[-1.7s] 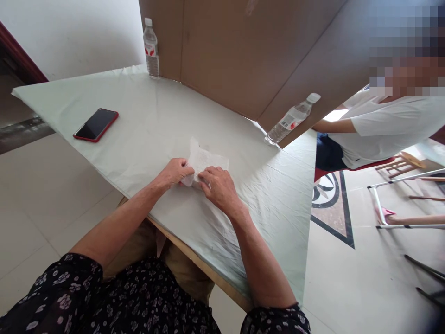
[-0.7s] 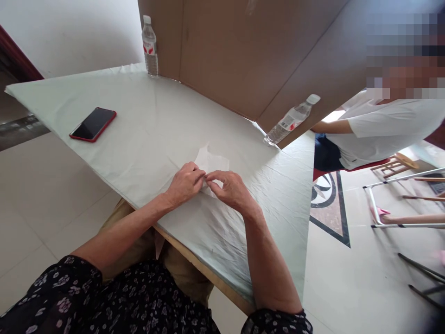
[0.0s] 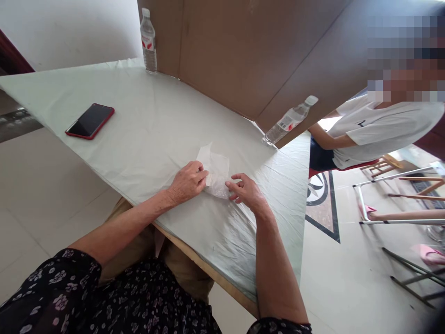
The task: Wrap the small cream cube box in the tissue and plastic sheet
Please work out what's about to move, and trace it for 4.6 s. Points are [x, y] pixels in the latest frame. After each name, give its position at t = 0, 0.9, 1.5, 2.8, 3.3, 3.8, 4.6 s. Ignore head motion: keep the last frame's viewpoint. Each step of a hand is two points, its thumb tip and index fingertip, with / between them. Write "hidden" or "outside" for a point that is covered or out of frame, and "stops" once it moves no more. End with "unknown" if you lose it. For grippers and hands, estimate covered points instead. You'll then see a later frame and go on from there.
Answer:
left hand: [202, 176]/[205, 178] [201, 179]/[207, 178] [201, 180]/[209, 171] [204, 180]/[215, 167] [204, 180]/[213, 176] [204, 180]/[213, 176] [203, 180]/[209, 167]
right hand: [225, 182]/[229, 179] [218, 176]/[230, 164] [210, 182]/[222, 161] [215, 171]/[218, 154] [217, 162]/[225, 153] [211, 157]/[219, 148] [213, 152]/[214, 153]

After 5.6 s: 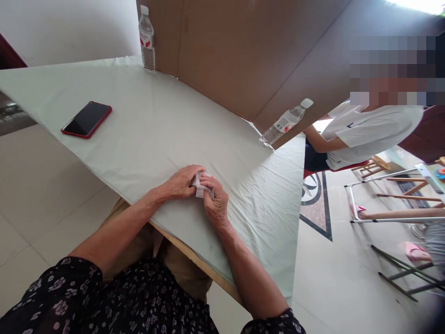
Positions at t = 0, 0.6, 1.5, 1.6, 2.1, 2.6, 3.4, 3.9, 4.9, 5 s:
left hand: [196, 188]/[205, 172] [200, 173]/[193, 181] [200, 174]/[206, 166] [199, 174]/[205, 165] [196, 173]/[202, 164] [197, 173]/[201, 165] [199, 169]/[200, 174] [197, 167]/[199, 174] [188, 164]/[192, 159] [188, 165]/[192, 159]
right hand: [205, 189]/[199, 185] [198, 184]/[202, 166] [202, 175]/[207, 164] [204, 174]/[206, 164] [203, 176]/[206, 166] [208, 172]/[206, 166] [205, 165]/[205, 162] [199, 179]/[195, 178] [197, 188]/[207, 162] [197, 189]/[209, 162]

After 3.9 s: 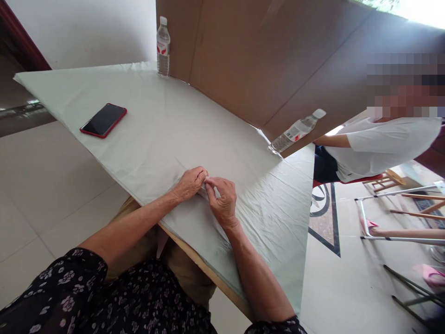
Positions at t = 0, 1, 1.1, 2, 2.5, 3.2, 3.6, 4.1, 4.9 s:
thin white tissue sheet: [204, 186] [208, 181] [207, 181] [208, 183] [208, 183] [208, 184] [206, 183] [210, 186] [216, 182]
left hand: [206, 171]/[207, 179] [197, 168]/[201, 163] [197, 169]/[201, 163] [203, 179]/[208, 166] [200, 177]/[205, 165] [201, 177]/[206, 171] [202, 176]/[207, 173] [208, 184]/[209, 169] [213, 192]/[213, 177]
right hand: [208, 184]/[204, 183] [204, 193]/[216, 167] [205, 193]/[218, 167] [207, 191]/[215, 172] [205, 191]/[215, 170] [219, 183]/[217, 179] [211, 181]/[207, 182] [220, 172]/[216, 174] [232, 155]/[229, 158]

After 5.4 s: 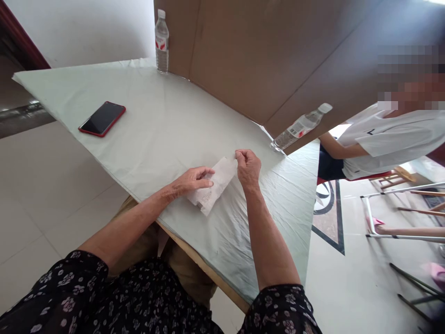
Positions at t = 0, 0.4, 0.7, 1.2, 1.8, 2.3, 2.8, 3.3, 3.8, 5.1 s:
small cream cube box: [210, 193] [209, 195] [208, 197] [206, 191] [209, 187] [209, 187] [209, 187] [209, 188] [247, 189] [258, 193]
left hand: [213, 183]/[215, 174] [211, 181]/[213, 173] [208, 177]/[213, 170] [211, 183]/[208, 173] [186, 166]/[187, 168] [189, 168]/[196, 164] [201, 170]/[202, 173] [194, 178]/[196, 178] [192, 178]/[197, 177] [189, 176]/[198, 170]
right hand: [238, 153]/[234, 155] [241, 157]/[240, 155] [213, 175]/[219, 177] [228, 174]/[228, 177] [235, 172]/[235, 175] [237, 172]/[235, 168] [222, 183]/[217, 187] [218, 192]/[216, 191] [244, 192]/[249, 182] [229, 191]/[228, 184]

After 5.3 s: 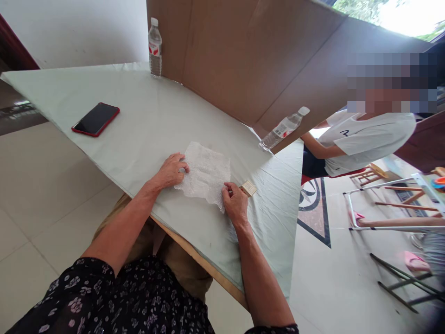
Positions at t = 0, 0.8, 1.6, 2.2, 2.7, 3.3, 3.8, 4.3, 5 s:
small cream cube box: [248, 188] [246, 189] [209, 174] [207, 175] [207, 175] [206, 174] [206, 174] [211, 174] [207, 177]
thin white tissue sheet: [205, 174] [206, 177] [205, 179] [205, 179] [205, 179] [205, 179] [205, 179] [211, 167] [209, 169]
left hand: [178, 175]/[188, 174] [182, 180]/[194, 172] [184, 181]/[194, 172] [184, 181]/[193, 172] [184, 181]/[193, 173] [186, 183]/[195, 171] [186, 190]/[191, 190] [202, 169]/[202, 170] [204, 171]/[200, 172]
right hand: [225, 189]/[222, 184] [240, 191]/[246, 182] [206, 181]/[211, 164] [204, 181]/[208, 167] [204, 180]/[208, 166] [204, 181]/[208, 166] [207, 182]/[210, 165] [218, 175]/[219, 167] [214, 175]/[216, 177]

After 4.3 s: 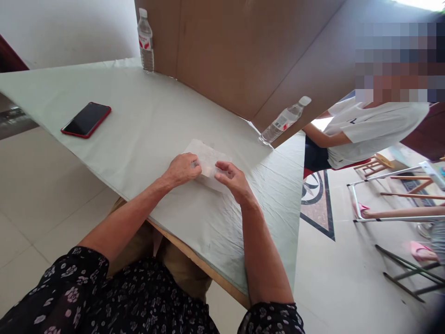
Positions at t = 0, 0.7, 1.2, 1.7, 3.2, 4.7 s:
small cream cube box: [207, 173] [203, 175] [203, 178] [203, 178] [192, 176] hidden
left hand: [198, 167]/[198, 168] [200, 169]/[196, 171] [200, 170]/[196, 172] [200, 171]/[197, 173] [184, 167]/[177, 168] [192, 175]/[202, 173]
right hand: [215, 173]/[215, 165] [211, 173]/[213, 175] [213, 176]/[217, 182] [219, 170]/[217, 169] [199, 180]/[197, 176] [202, 182]/[203, 183]

